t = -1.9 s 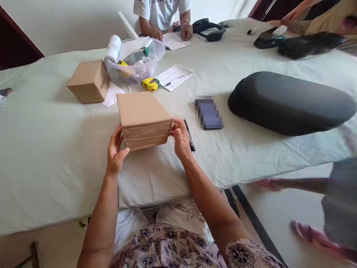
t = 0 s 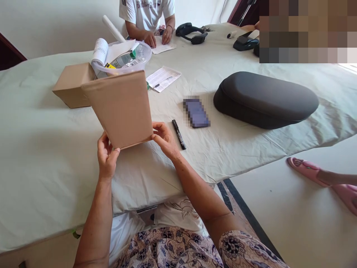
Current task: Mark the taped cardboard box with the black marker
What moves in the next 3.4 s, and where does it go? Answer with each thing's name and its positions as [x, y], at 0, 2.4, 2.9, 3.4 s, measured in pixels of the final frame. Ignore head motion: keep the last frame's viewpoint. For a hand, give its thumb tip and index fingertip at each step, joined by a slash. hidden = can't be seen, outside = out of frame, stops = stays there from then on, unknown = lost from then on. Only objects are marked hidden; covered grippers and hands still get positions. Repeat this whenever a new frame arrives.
taped cardboard box with black scribbles: [121, 110] [150, 136] [142, 135] [138, 133]
left hand: [120, 147]/[110, 133] [131, 151]/[121, 134] unknown

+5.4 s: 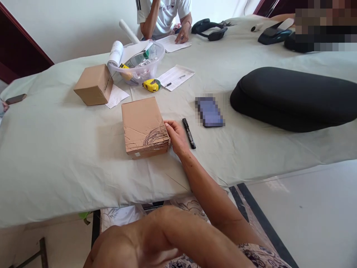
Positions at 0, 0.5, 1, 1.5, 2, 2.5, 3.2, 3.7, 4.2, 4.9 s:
taped cardboard box with black scribbles: [144, 128] [144, 127] [144, 127] [145, 127] [147, 118] [144, 119] [140, 122] [146, 121] [158, 122] [142, 131]
right hand: [164, 122]/[162, 124] [163, 123]/[162, 124] [163, 123]/[162, 124] [166, 129]/[163, 114] [151, 136]/[161, 112] [163, 127]/[159, 114] [158, 130]/[156, 122] [168, 122]/[169, 112] [182, 116]/[184, 101] [167, 117]/[173, 126]

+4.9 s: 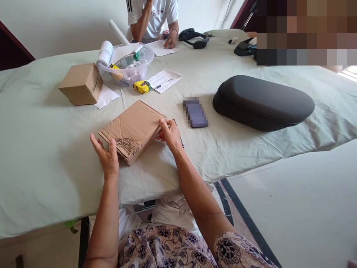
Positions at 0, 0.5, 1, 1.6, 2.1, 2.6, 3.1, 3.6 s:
taped cardboard box with black scribbles: [133, 132] [120, 121] [124, 123] [132, 128] [133, 130] stops
black marker: [178, 133] [178, 133] [178, 133] [178, 133] [178, 133] [178, 133] [176, 129] [185, 121]
left hand: [114, 141]/[92, 134] [105, 141]/[93, 137] [100, 117]/[94, 108] [114, 113]/[108, 108] [115, 117]/[109, 110] unknown
right hand: [158, 118]/[163, 127] [147, 126]/[152, 132] [137, 152]/[141, 170] [191, 117]/[172, 111] [153, 130]/[150, 118] [166, 122]/[161, 121] [177, 134]/[170, 130] [184, 120]/[188, 105]

